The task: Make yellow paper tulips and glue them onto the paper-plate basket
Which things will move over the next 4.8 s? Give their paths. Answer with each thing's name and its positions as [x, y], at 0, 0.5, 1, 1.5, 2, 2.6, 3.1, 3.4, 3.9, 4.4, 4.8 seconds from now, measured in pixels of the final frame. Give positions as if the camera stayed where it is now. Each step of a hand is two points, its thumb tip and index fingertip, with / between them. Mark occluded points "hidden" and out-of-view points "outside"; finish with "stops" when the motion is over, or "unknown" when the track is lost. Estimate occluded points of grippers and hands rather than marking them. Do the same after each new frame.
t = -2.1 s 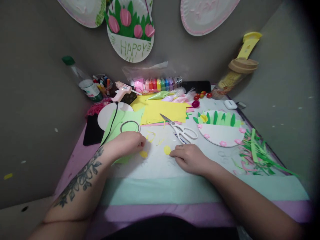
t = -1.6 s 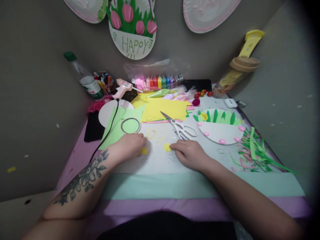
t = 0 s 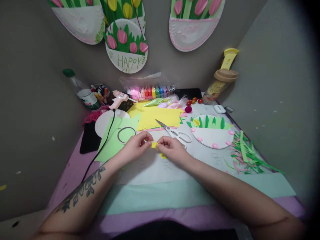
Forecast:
yellow paper petal: [154, 145] [156, 139] [155, 141] [157, 140] [157, 139] [158, 140] [158, 138] [157, 141] [159, 139] [156, 139] [160, 139]
left hand: [151, 143]/[152, 143] [152, 139]/[153, 137] [155, 142]/[154, 147] [156, 143]/[155, 144] [157, 143]/[154, 144] [157, 142]/[154, 145] [155, 139]/[144, 136] [156, 140]/[147, 137] [156, 140]/[150, 137] [156, 140]/[153, 144] [155, 141]/[154, 143]
right hand: [157, 145]/[158, 147] [159, 141]/[162, 143] [159, 143]/[156, 143] [161, 140]/[159, 140] [160, 141]/[161, 141] [160, 141]/[162, 142] [164, 137]/[174, 134] [159, 141]/[160, 142] [163, 139]/[165, 142] stops

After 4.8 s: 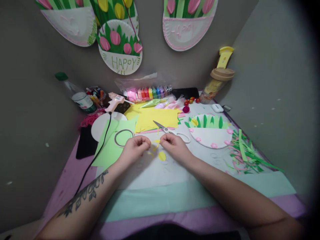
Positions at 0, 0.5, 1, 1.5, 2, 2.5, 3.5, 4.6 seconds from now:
white-handled scissors: [170, 132] [170, 132] [169, 134] [174, 132] [165, 138] [160, 143] [159, 142] [158, 142]
yellow paper petal: [158, 141] [154, 143] [146, 136] [143, 132] [145, 122] [147, 126] stops
left hand: [152, 144]/[151, 146] [155, 143]/[153, 147] [150, 137]/[149, 142] [147, 132]/[145, 135] [148, 123]/[146, 128] [149, 127]/[147, 132] stops
right hand: [161, 142]/[162, 145] [158, 147]/[159, 150] [177, 140]/[178, 136] [177, 140]/[179, 142] [165, 153]/[163, 150] [158, 156]/[157, 150] [161, 155]/[159, 153] [160, 155]/[158, 153]

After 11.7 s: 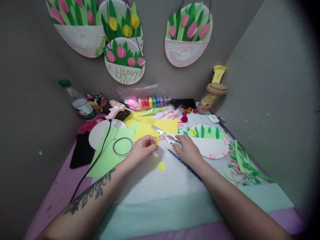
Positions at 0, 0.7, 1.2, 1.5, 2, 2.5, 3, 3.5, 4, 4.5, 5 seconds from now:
yellow paper petal: [157, 141] [171, 151] [169, 151] [172, 151] [164, 165] stops
left hand: [159, 146]/[157, 145] [166, 155]/[166, 153] [163, 154]/[165, 157] [161, 152]/[162, 155] [156, 177]/[159, 176] [158, 179]/[160, 177] [159, 181]/[162, 174] [160, 181]/[163, 176] [160, 182]/[163, 177] [159, 181]/[162, 174] [159, 181]/[162, 174]
right hand: [175, 143]/[175, 137] [171, 147]/[175, 152] [172, 145]/[173, 149] [173, 147]/[174, 150] [168, 162]/[168, 166] [167, 162]/[167, 165] [167, 162]/[167, 166] [167, 161]/[167, 165] stops

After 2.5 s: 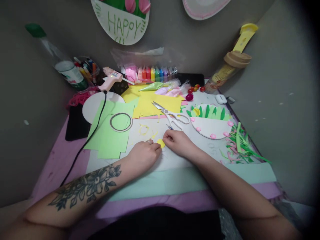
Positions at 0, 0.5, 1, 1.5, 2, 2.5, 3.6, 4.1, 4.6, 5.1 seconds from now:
thin tape roll: [121, 121] [121, 121] [121, 121] [121, 121] [121, 121] [121, 121] [122, 121] [153, 125] [157, 131] [154, 129]
left hand: [156, 154]/[157, 152] [156, 155]/[159, 150] [157, 156]/[160, 152] [157, 156]/[160, 152] [156, 155]/[159, 150] [156, 155]/[159, 150] [123, 129]/[120, 132] [154, 137]/[151, 138] [158, 143]/[156, 144] [155, 140]/[154, 141]
right hand: [165, 139]/[165, 142] [165, 139]/[165, 143] [166, 139]/[165, 142] [168, 139]/[164, 140] [166, 140]/[162, 140] [165, 138]/[164, 141] [168, 137]/[162, 137] [169, 136]/[164, 127] [168, 138]/[167, 137] [168, 138]/[165, 140]

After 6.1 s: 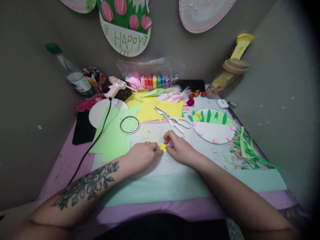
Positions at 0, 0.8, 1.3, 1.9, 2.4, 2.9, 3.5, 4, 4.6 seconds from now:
left hand: [156, 155]/[161, 154] [160, 147]/[160, 150] [160, 142]/[158, 146] [160, 146]/[161, 149] [162, 148]/[162, 150] [163, 147]/[161, 150] [156, 145]/[157, 148] [160, 145]/[159, 150] [159, 145]/[159, 148]
right hand: [169, 147]/[165, 141] [172, 142]/[170, 137] [171, 145]/[172, 143] [164, 146]/[169, 145] [163, 145]/[170, 144] [163, 145]/[168, 145] [166, 139]/[169, 143] [163, 145]/[164, 145] [165, 144]/[165, 144]

